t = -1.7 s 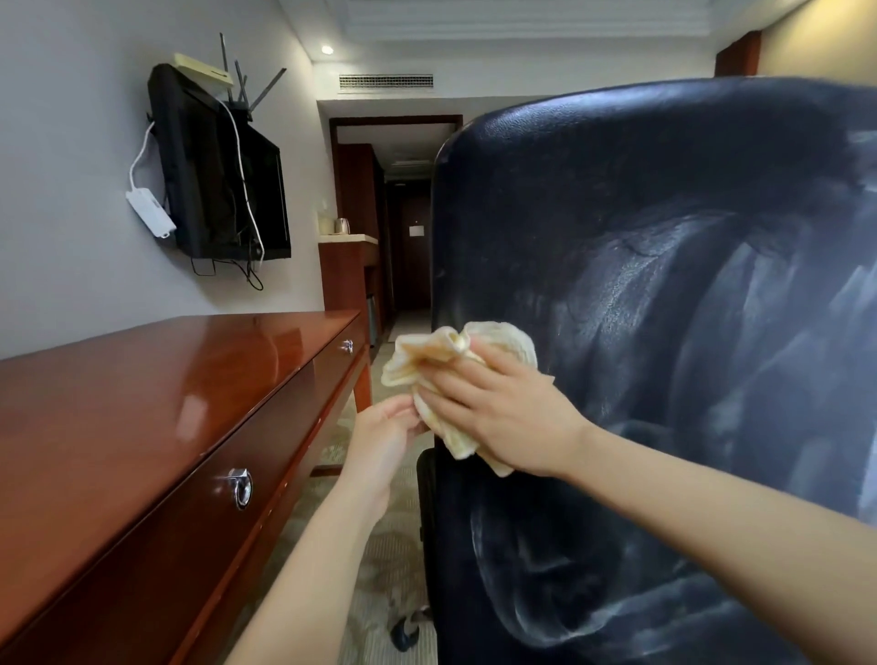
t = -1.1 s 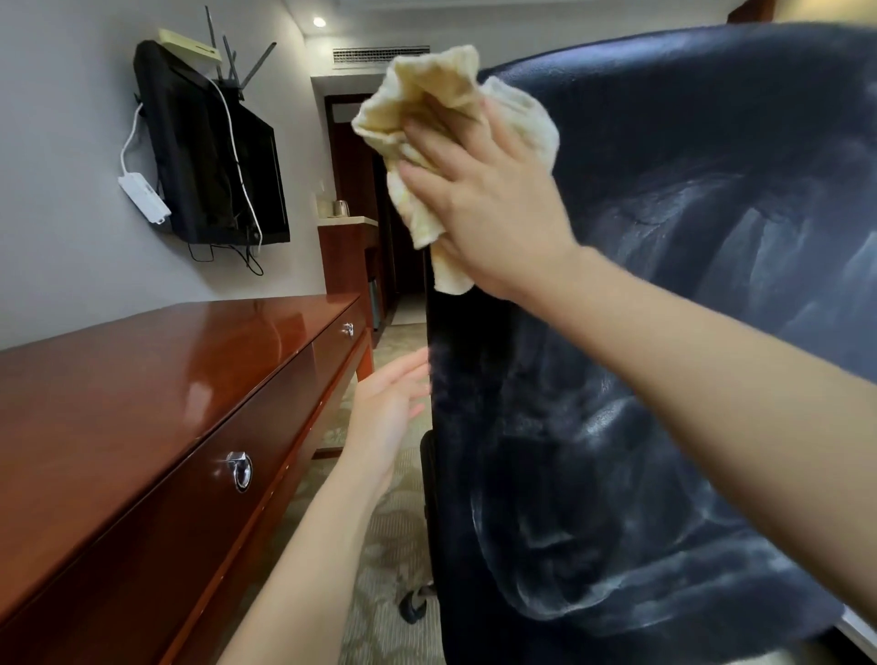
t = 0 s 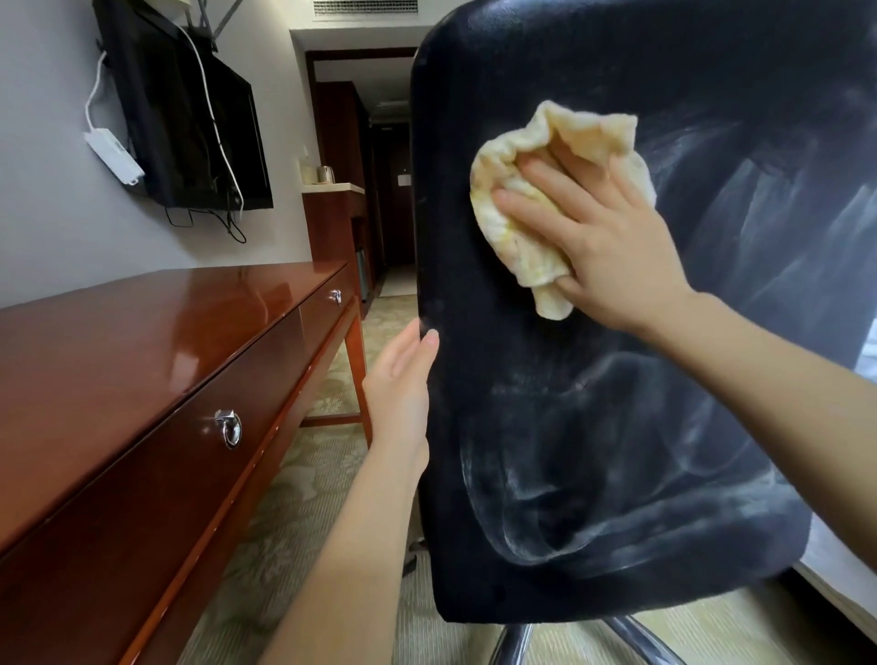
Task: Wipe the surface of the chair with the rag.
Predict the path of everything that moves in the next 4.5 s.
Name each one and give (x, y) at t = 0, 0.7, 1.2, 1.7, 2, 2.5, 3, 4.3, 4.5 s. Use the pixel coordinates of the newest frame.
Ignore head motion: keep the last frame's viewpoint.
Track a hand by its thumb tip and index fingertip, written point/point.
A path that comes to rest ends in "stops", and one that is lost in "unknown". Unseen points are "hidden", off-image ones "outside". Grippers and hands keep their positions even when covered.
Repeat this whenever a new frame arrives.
pale yellow rag: (551, 195) (521, 470) (518, 313) (507, 525) (530, 503) (475, 301) (476, 508) (472, 606) (514, 600)
left hand: (439, 336)/(422, 317) (435, 332)/(431, 327) (436, 332)/(432, 334) (434, 332)/(430, 329) (434, 333)/(430, 333) (366, 323)/(423, 338) (446, 374)/(439, 366) (435, 383)/(437, 405) (433, 381)/(429, 414)
right hand: (532, 238)/(505, 188) (525, 490)/(484, 459) (490, 346)/(476, 298) (517, 601)/(491, 592) (541, 538)/(529, 533) (445, 345)/(436, 295) (488, 539)/(447, 502) (515, 635)/(456, 622) (582, 618)/(513, 608)

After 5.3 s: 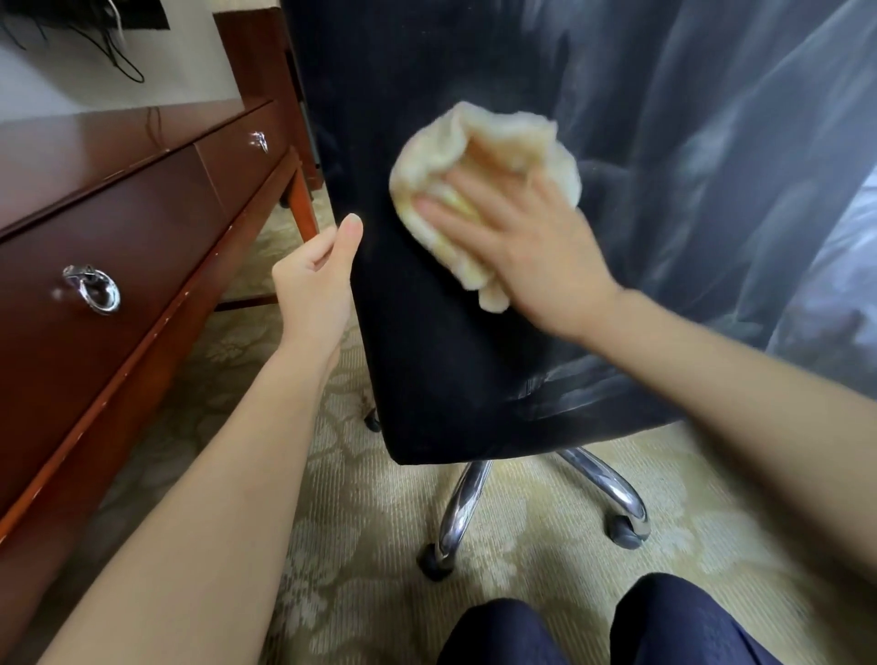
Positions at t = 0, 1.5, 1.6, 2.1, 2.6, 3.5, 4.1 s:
pale yellow rag: (480, 185) outside (538, 90) (661, 39) outside outside (697, 66)
left hand: (356, 214)/(352, 276) outside outside outside outside outside outside
right hand: (479, 253)/(428, 212) (538, 8)/outside (521, 162)/(477, 83) (627, 93)/(607, 7) (579, 6)/outside outside (635, 115)/(647, 15)

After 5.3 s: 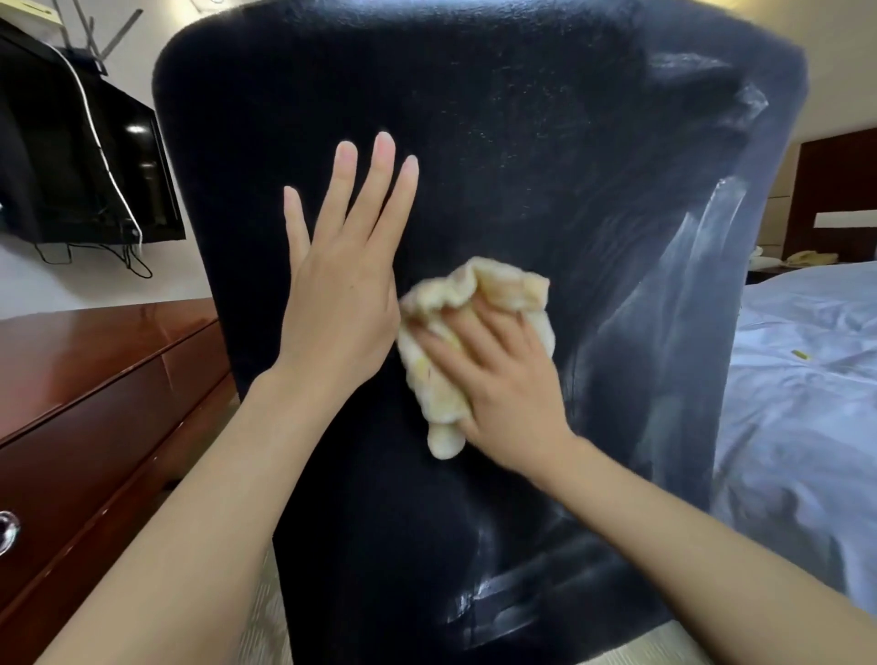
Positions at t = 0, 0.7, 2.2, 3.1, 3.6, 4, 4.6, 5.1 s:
pale yellow rag: (471, 336) (501, 446) (499, 425) (430, 454) (366, 438) (439, 618) outside outside
left hand: (359, 248)/(396, 152) (346, 307)/(370, 210) (344, 497)/(369, 404) (315, 487)/(335, 409) (277, 500)/(257, 423) (299, 560)/(279, 485) outside outside
right hand: (440, 356)/(421, 312) (487, 443)/(466, 434) (475, 457)/(463, 414) (410, 490)/(386, 446) (349, 478)/(330, 431) outside/(420, 657) outside outside

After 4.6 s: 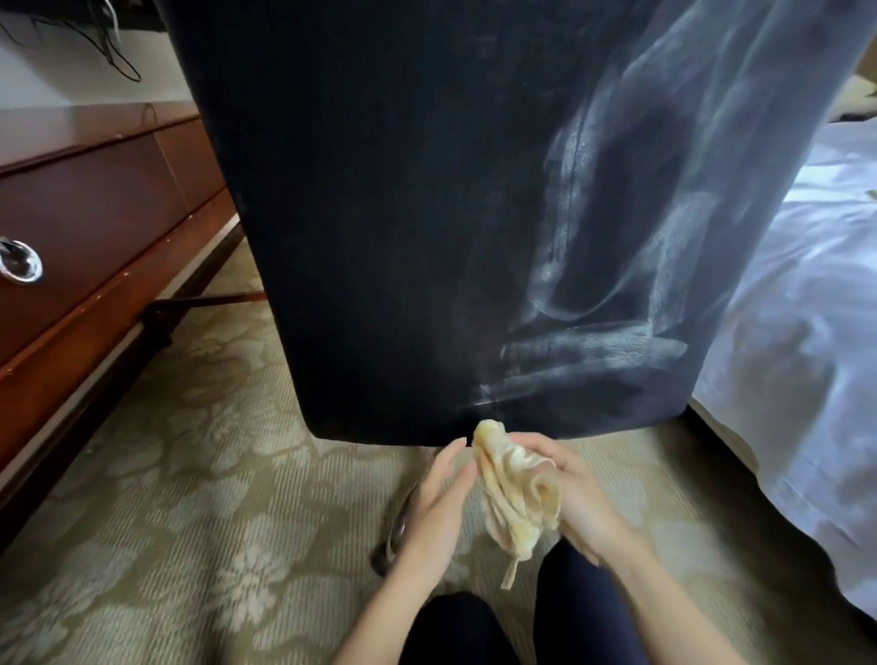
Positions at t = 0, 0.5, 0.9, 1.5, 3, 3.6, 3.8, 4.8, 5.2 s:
pale yellow rag: (515, 491) (504, 505) (512, 489) (513, 249) (505, 417) (541, 219) (542, 80) (520, 296) (529, 71)
left hand: (477, 459)/(480, 437) (460, 476)/(460, 450) (525, 462)/(527, 414) (441, 388)/(402, 351) (453, 375)/(395, 350) (422, 356)/(373, 343) (412, 335)/(364, 305) (454, 291)/(403, 192) (453, 303)/(404, 196)
right hand: (515, 474)/(493, 453) (566, 494)/(539, 486) (512, 486)/(497, 454) (504, 277)/(507, 264) (512, 419)/(505, 429) (578, 210)/(549, 219) (594, 100)/(560, 87) (546, 289)/(533, 298) (572, 103)/(539, 69)

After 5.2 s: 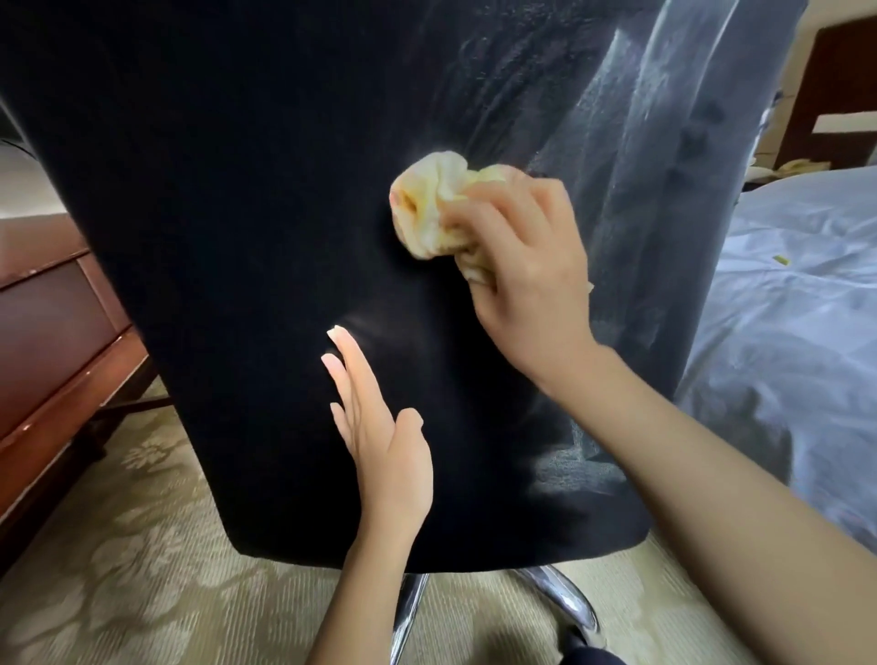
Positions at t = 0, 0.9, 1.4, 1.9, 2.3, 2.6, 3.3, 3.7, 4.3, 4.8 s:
pale yellow rag: (449, 213) (546, 441) (538, 251) (542, 512) (519, 333) (533, 66) (493, 323) (542, 177) (625, 69) (606, 352)
left hand: (402, 430)/(337, 330) (471, 426)/(425, 306) (465, 428)/(421, 319) (452, 427)/(412, 326) (449, 422)/(415, 329) (444, 418)/(416, 325) (459, 197)/(467, 24) (459, 111)/outside (460, 108)/outside (576, 55)/outside
right hand: (495, 238)/(459, 211) (571, 426)/(557, 429) (581, 265)/(550, 247) (557, 505)/(548, 510) (552, 315)/(526, 323) (591, 124)/(546, 61) (529, 315)/(509, 329) (592, 157)/(557, 167) (675, 88)/(634, 62) (614, 345)/(622, 360)

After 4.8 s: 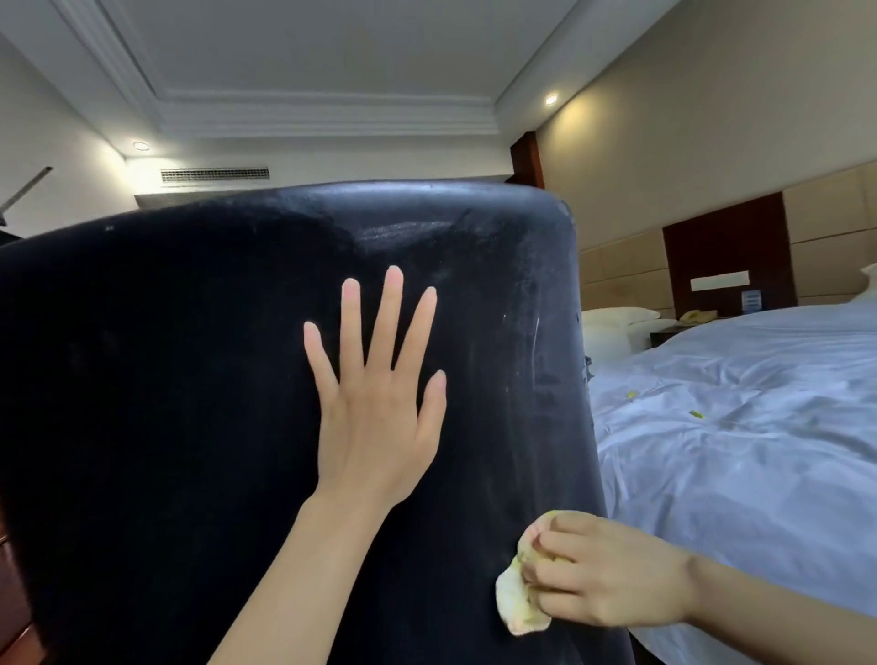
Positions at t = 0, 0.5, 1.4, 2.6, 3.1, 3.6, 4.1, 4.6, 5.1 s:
pale yellow rag: (530, 576) (548, 236) (470, 260) (314, 213) (180, 222) (525, 272) (519, 348) (244, 254) (422, 257)
left hand: (429, 370)/(415, 289) (441, 361)/(424, 283) (376, 354)/(349, 273) (346, 433)/(341, 354) (328, 438)/(321, 357) (355, 430)/(349, 347) (388, 431)/(384, 349) (363, 432)/(365, 353) (337, 454)/(351, 375)
right hand: (535, 568)/(548, 582) (573, 267)/(550, 238) (481, 295)/(472, 256) (361, 235)/(328, 208) (262, 227)/(238, 221) (541, 301)/(523, 251) (530, 353)/(513, 314) (279, 246)/(260, 251) (456, 261)/(432, 241)

